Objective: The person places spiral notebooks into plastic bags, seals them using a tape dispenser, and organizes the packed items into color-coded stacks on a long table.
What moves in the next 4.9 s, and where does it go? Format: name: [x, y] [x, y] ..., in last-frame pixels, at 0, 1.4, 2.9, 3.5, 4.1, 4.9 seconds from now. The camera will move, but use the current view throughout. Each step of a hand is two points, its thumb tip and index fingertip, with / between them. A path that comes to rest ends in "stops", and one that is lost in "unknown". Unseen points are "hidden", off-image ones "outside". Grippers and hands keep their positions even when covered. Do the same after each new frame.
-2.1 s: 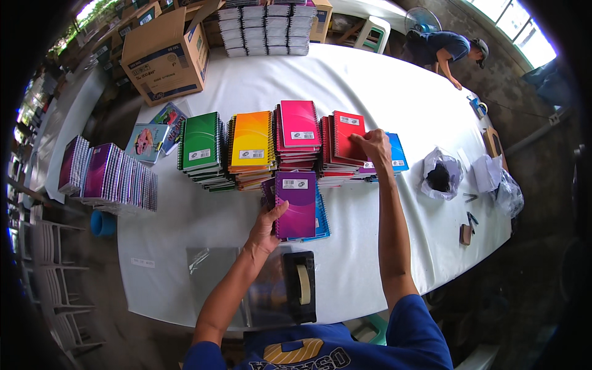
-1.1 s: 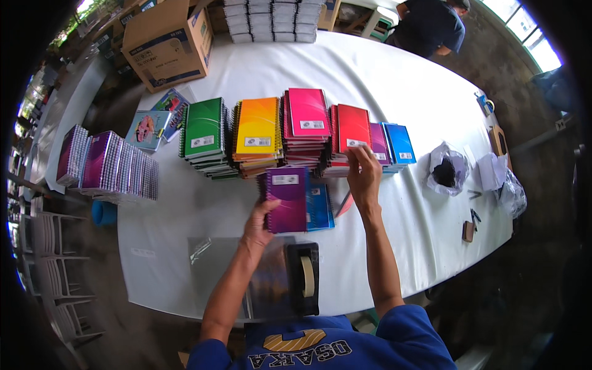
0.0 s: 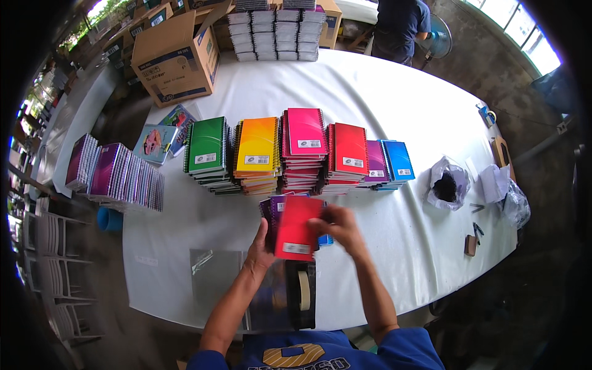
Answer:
bundle of assorted spiral notebooks: [280, 225] [245, 228] [279, 227] [306, 230] [288, 268] [236, 289]
red spiral notebook: [299, 228] [249, 236] hidden hidden hidden hidden
yellow spiral notebook: [257, 144] [245, 203] [305, 239] hidden hidden hidden
green spiral notebook: [206, 144] [206, 144] [279, 226] [290, 240] hidden hidden
red spiral notebook: [350, 148] [350, 148] [335, 166] [317, 226] [317, 268] hidden
blue spiral notebook: [399, 160] [399, 160] [399, 160] [404, 159] [286, 270] hidden
left hand: [270, 221]/[282, 212] [221, 223]/[238, 211] [256, 223]/[271, 214] [279, 231]/[293, 223] [253, 276]/[282, 247] [237, 304]/[217, 258]
right hand: [314, 220]/[317, 215] [274, 221]/[251, 215] [344, 201]/[339, 180] [407, 168]/[419, 166] [302, 272]/[316, 230] [239, 302]/[245, 274]

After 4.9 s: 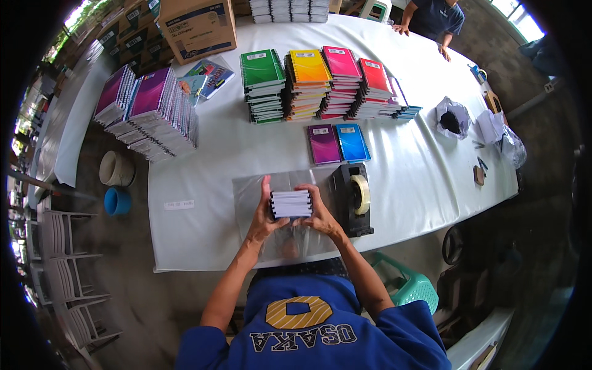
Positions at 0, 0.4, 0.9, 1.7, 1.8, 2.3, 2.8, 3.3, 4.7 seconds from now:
bundle of assorted spiral notebooks: [291, 204] [294, 207] [295, 207] [295, 207] [295, 207] [295, 207] [294, 202] [327, 181] [333, 160]
blue spiral notebook: hidden hidden hidden hidden hidden hidden [293, 215] [333, 175] [365, 145]
left hand: [295, 219]/[270, 175] [270, 214]/[272, 181] [275, 203]/[285, 184] [286, 200]/[287, 169] [286, 201]/[288, 169] [287, 210]/[292, 172] [275, 214]/[281, 177] [315, 180]/[318, 162] [324, 154]/[324, 146]
right hand: [294, 220]/[300, 187] [294, 224]/[297, 194] [293, 224]/[299, 194] [294, 224]/[299, 196] [294, 224]/[299, 195] [296, 224]/[300, 196] [296, 218]/[299, 189] [330, 172]/[327, 164] [371, 141]/[367, 148]

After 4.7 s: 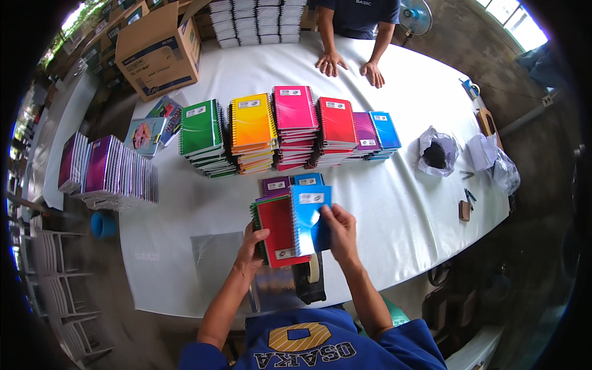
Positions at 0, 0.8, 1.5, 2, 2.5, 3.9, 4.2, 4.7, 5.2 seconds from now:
bundle of assorted spiral notebooks: [280, 231] [238, 225] [289, 201] [292, 200] [297, 201] [277, 216] [272, 247] [251, 283] [243, 282]
red spiral notebook: [279, 231] [241, 225] [291, 206] hidden hidden hidden hidden hidden hidden
blue spiral notebook: [312, 219] [343, 190] [343, 190] [343, 190] [343, 190] [347, 199] [283, 276] [245, 306] hidden
red spiral notebook: [338, 120] [338, 120] [300, 166] [292, 199] [298, 201] [278, 215] [265, 241] [236, 287] hidden
left hand: [267, 229]/[274, 211] [224, 227]/[232, 216] [266, 199]/[276, 187] [266, 202]/[281, 189] [271, 203]/[283, 192] [255, 219]/[268, 201] [258, 248]/[269, 221] [240, 304]/[236, 253] [245, 293]/[219, 251]
right hand: [326, 205]/[321, 212] [301, 203]/[294, 193] [319, 197]/[307, 181] [377, 153]/[382, 143] [367, 145]/[383, 147] [354, 195]/[358, 182] [289, 251]/[271, 252] [254, 297]/[262, 260] [247, 297]/[255, 261]

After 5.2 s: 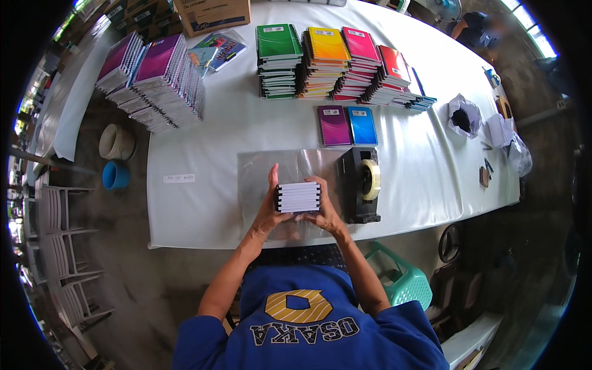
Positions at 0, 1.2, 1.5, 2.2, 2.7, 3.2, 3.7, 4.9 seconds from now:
stack of green notebooks: [278, 59] [278, 59] [278, 59] [278, 59] [278, 59] [275, 55] [286, 48] [316, 40]
stack of yellow notebooks: [324, 61] [324, 61] [324, 61] [324, 61] [324, 61] [313, 66] [318, 62] [351, 52]
stack of pink notebooks: [358, 61] [358, 61] [358, 61] [358, 61] [358, 61] [351, 64] [354, 62] [383, 58]
stack of red notebooks: [389, 75] [389, 75] [389, 75] [389, 75] [389, 75] [384, 81] [388, 79] [411, 74]
short stack of purple notebooks: [409, 85] [409, 85] [409, 85] [409, 85] [409, 85] [406, 90] [407, 93] [428, 97]
short stack of blue notebooks: [419, 92] [419, 92] [419, 92] [419, 92] [419, 92] [421, 96] [421, 97] [443, 107]
left hand: [298, 212]/[273, 165] [294, 200]/[299, 150] [295, 205]/[302, 154] [288, 203]/[279, 172] [260, 119]/[242, 88] [267, 115]/[264, 100] [275, 114]/[272, 100] [308, 88]/[311, 71]

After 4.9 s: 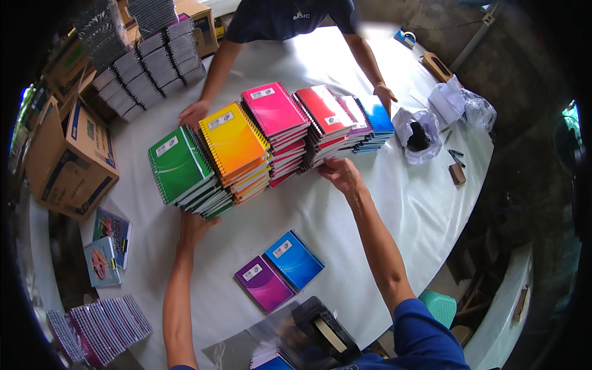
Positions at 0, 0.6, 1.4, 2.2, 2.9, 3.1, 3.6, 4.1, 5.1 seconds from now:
stack of green notebooks: [187, 172] [305, 64] stops
stack of yellow notebooks: [236, 150] [341, 69] stops
stack of pink notebooks: [278, 126] [358, 63] stops
stack of red notebooks: [323, 121] [375, 62] stops
short stack of purple notebooks: [354, 121] [367, 61] stops
short stack of blue notebooks: [376, 121] [382, 61] stops
small bunch of purple notebooks: [265, 284] [265, 284] [240, 305] [358, 141] [334, 41] stops
small bunch of blue notebooks: [294, 260] [294, 258] [246, 283] [384, 125] [342, 36] [349, 37] [347, 43] [351, 41] [358, 37]
left hand: [218, 224]/[209, 201] [247, 271]/[209, 257] [227, 284]/[209, 268] [344, 140]/[341, 135] [326, 37]/[314, 35] [317, 48]/[304, 35] [319, 42]/[319, 12] [336, 60]/[348, 41] [340, 62]/[331, 48]
right hand: [324, 161]/[319, 158] [297, 264]/[307, 244] [247, 276]/[245, 266] [387, 122]/[381, 117] [348, 28]/[350, 29] [361, 26]/[355, 22] [353, 54]/[345, 41] [355, 66]/[348, 42] [358, 51]/[352, 47]

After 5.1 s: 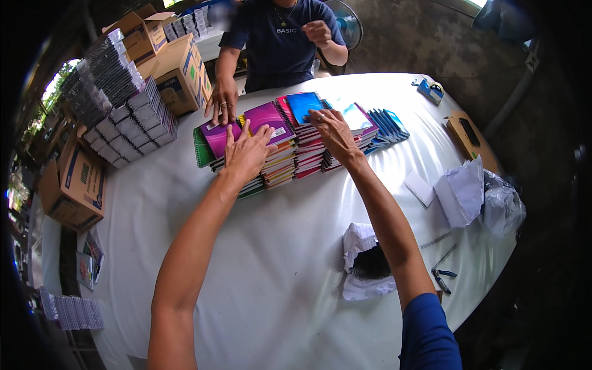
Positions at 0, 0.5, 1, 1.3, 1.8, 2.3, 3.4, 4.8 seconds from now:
left hand: [274, 151]/[270, 127] [188, 248]/[177, 207] outside outside outside outside outside outside
right hand: [317, 125]/[309, 120] [360, 160]/[358, 137] [385, 209]/[398, 182] [344, 323]/[345, 316] [326, 366]/[327, 358] [338, 365]/[338, 358] outside outside

